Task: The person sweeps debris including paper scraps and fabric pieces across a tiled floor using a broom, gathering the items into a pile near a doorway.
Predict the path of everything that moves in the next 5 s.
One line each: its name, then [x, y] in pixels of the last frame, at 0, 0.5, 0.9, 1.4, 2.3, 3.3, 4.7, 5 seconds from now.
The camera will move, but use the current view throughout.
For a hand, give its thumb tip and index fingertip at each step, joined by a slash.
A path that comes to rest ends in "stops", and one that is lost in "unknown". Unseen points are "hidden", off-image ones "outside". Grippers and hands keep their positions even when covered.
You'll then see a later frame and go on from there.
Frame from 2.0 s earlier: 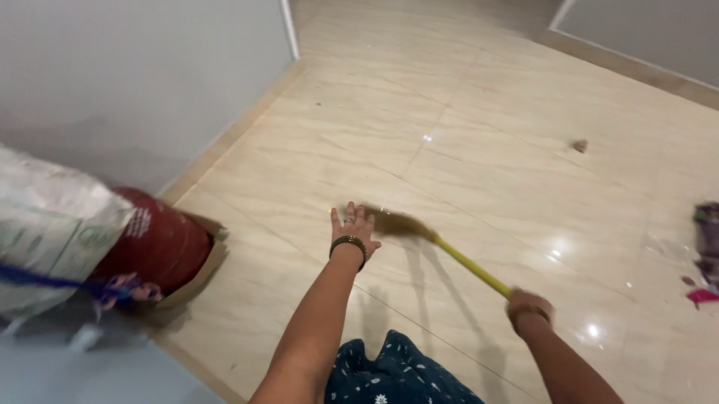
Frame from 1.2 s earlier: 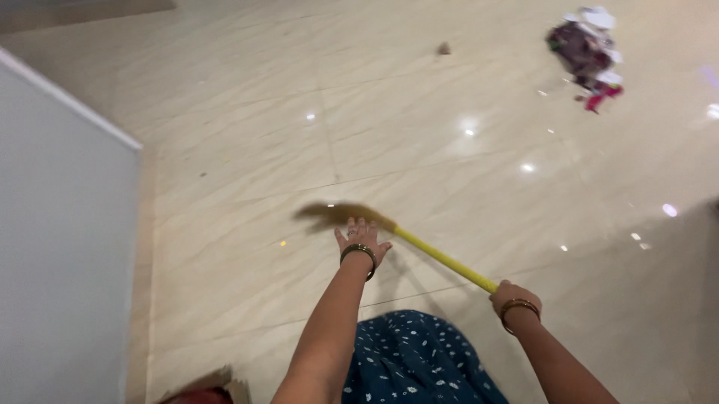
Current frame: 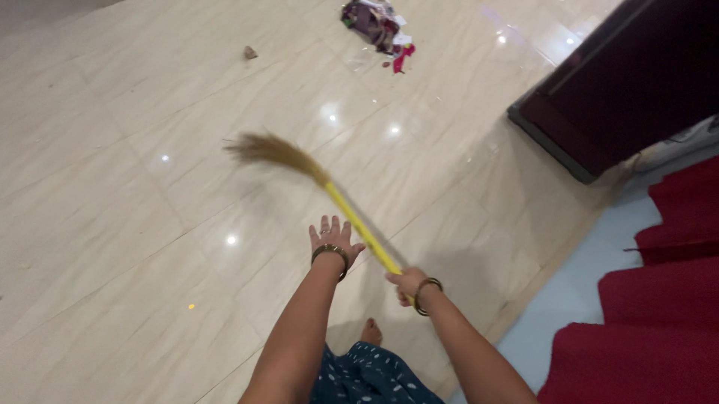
grass broom with yellow handle: [333, 191] [530, 256] [458, 213] [588, 230] [644, 183] [550, 151] [573, 174] [555, 151]
left hand: [363, 245]/[347, 220] [421, 221]/[408, 196] [461, 204]/[455, 179] [553, 205]/[550, 184] [612, 182]/[609, 164] [542, 170]/[534, 150] [545, 168]/[531, 154] [543, 162]/[528, 147]
right hand: [387, 276]/[392, 285] [504, 306]/[507, 310] [461, 280]/[466, 284] [553, 291]/[551, 295] [629, 221]/[641, 220] [539, 224]/[540, 222] [562, 216]/[564, 214] [564, 197]/[565, 198]

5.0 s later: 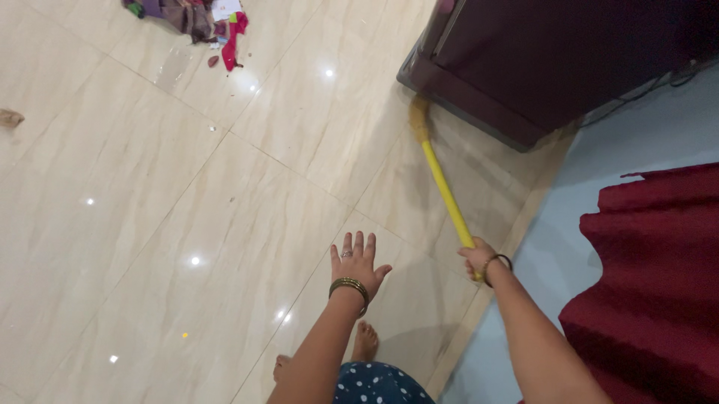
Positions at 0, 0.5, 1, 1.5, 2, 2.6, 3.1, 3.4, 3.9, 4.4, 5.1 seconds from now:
grass broom with yellow handle: [439, 177] [335, 225] [302, 271] [106, 344] [290, 233] [160, 182] [362, 93] [302, 123] [204, 5] [362, 6] outside
bright pink fabric scrap: [233, 40] [233, 40] [233, 40] [233, 40] [233, 40] [233, 40] [233, 40] [233, 40] outside [201, 8] [201, 8]
small reddish-brown scrap: [213, 61] [213, 61] [213, 61] [213, 61] [213, 61] [213, 61] [213, 61] [213, 61] outside [53, 132] [53, 132]
left hand: [390, 266]/[370, 234] [336, 289]/[313, 259] [244, 333]/[218, 306] [140, 366]/[110, 345] [142, 309]/[111, 274] [221, 175]/[191, 151] [268, 105]/[242, 79] [256, 100]/[234, 79] [239, 28]/[221, 8] outside outside
right hand: [460, 252]/[464, 248] [365, 329]/[368, 320] [359, 391]/[363, 376] outside [346, 346]/[355, 329] [256, 250]/[265, 248] [395, 202]/[397, 191] [347, 202]/[349, 197] [319, 129]/[323, 122] [377, 54]/[366, 54] outside

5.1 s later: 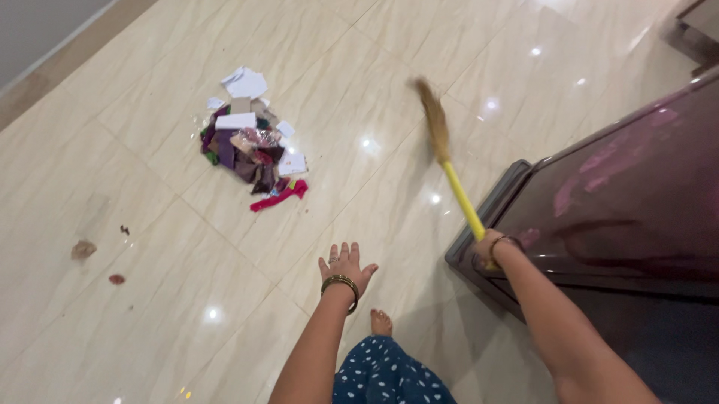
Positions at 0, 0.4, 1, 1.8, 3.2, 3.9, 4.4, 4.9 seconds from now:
grass broom with yellow handle: [452, 174] [301, 237] [264, 243] [193, 341] [337, 184] [103, 264] [283, 223] [171, 301]
heap of dark fabric scraps: [243, 146] [243, 146] [163, 185] [209, 154] [209, 154] [7, 188] [108, 170] [108, 170]
bright pink fabric scrap: [280, 196] [280, 196] [184, 258] [169, 268] [36, 350] stops
small white printed card: [292, 164] [232, 188] [11, 277] [68, 225] stops
left hand: [376, 266]/[354, 243] [331, 285]/[306, 270] [252, 314]/[228, 296] [212, 371]/[187, 354] [265, 234]/[251, 227] [180, 281]/[169, 277] [178, 310]/[166, 298] [143, 351]/[128, 340]
right hand: [474, 248]/[480, 249] [351, 326]/[361, 313] [381, 346]/[390, 323] outside/[295, 394] [390, 248]/[402, 231] [214, 291]/[224, 276] [339, 317]/[354, 297] [246, 358]/[257, 344]

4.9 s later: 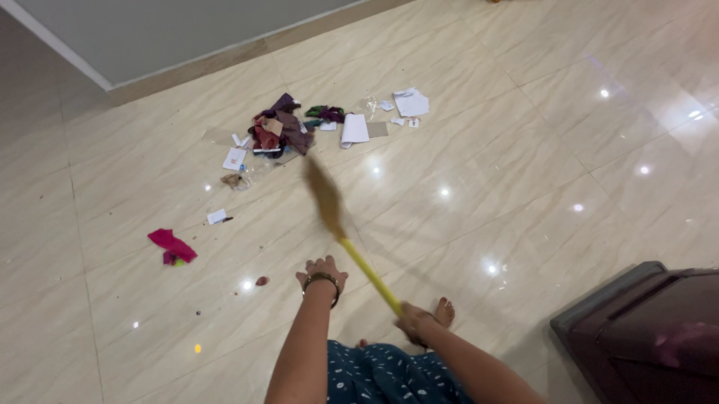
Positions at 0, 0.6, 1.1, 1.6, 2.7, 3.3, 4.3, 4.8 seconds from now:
grass broom with yellow handle: [349, 247] [334, 175] [588, 187] [509, 164] [399, 68] [483, 105] [467, 62] [457, 106]
heap of dark fabric scraps: [281, 130] [281, 130] [281, 130] [281, 130] [280, 67] [247, 139] stops
folded rectangular white paper: [354, 129] [354, 129] [354, 129] [354, 129] [257, 97] [224, 172] stops
grey-brown cardboard piece: [377, 129] [377, 129] [377, 129] [377, 129] [263, 133] [246, 170] stops
crumpled brown scrap: [233, 181] [234, 177] [204, 192] stops
left hand: [345, 274]/[329, 261] [416, 222]/[409, 229] [468, 191]/[458, 190] [440, 178]/[426, 173] [410, 89]/[394, 112] [411, 86]/[390, 96] [407, 89]/[388, 98] [416, 99]/[396, 107]
right hand: [398, 322]/[403, 315] [458, 258]/[456, 245] [598, 266]/[605, 271] [544, 235]/[557, 231] [484, 136]/[488, 126] [526, 152]/[533, 151] [516, 131]/[522, 129] [505, 143]/[503, 143]

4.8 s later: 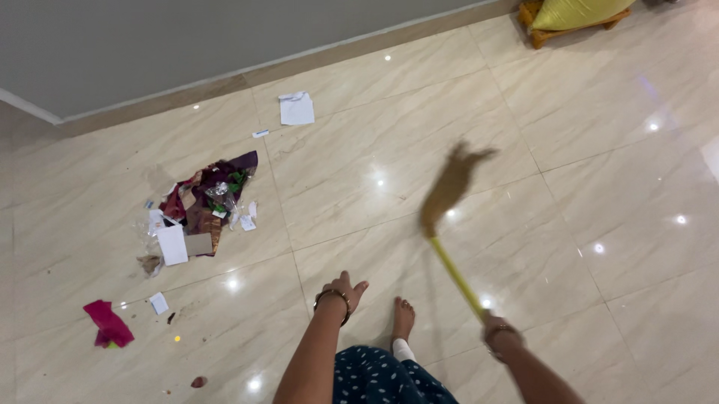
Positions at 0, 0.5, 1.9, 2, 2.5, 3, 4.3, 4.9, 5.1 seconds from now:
grass broom with yellow handle: [438, 247] [311, 250] [337, 173] [302, 175] [381, 119] [378, 103] [215, 200] [71, 174] [135, 148]
creased white paper sheet: [297, 109] [297, 109] [297, 109] [233, 74] [159, 110] [159, 110] [159, 110] outside [63, 261]
left hand: [366, 282]/[345, 274] [342, 295]/[321, 289] [335, 206]/[311, 194] [324, 199]/[302, 189] [283, 136]/[264, 124] [256, 113]/[235, 108] [158, 197]/[137, 194] [148, 169]/[171, 204] [174, 156]/[210, 176]
right hand: [486, 325]/[485, 317] [373, 322]/[377, 309] [400, 239]/[402, 231] [380, 232]/[383, 225] [427, 220]/[437, 204] [395, 164]/[402, 161] [272, 242]/[279, 239] [218, 223]/[206, 198] [272, 223]/[264, 195]

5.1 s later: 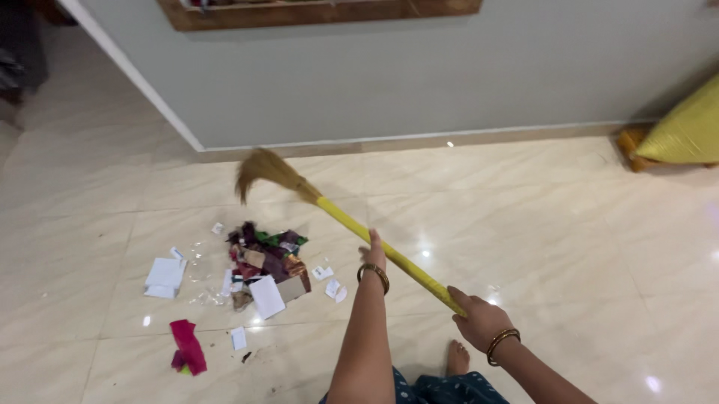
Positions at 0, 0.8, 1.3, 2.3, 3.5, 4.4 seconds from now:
grass broom with yellow handle: [343, 218] [655, 296] [615, 213] [651, 159] [467, 185] [552, 143]
left hand: [361, 227]/[368, 246] [578, 238]/[542, 218] [647, 192]/[619, 162] [701, 116]/[664, 98] [486, 189]/[448, 188] [503, 121]/[471, 118]
right hand: [456, 317]/[450, 286] [662, 364]/[665, 373] [659, 280]/[657, 285] [687, 194]/[684, 202] [526, 208]/[529, 210] [555, 162]/[567, 158]

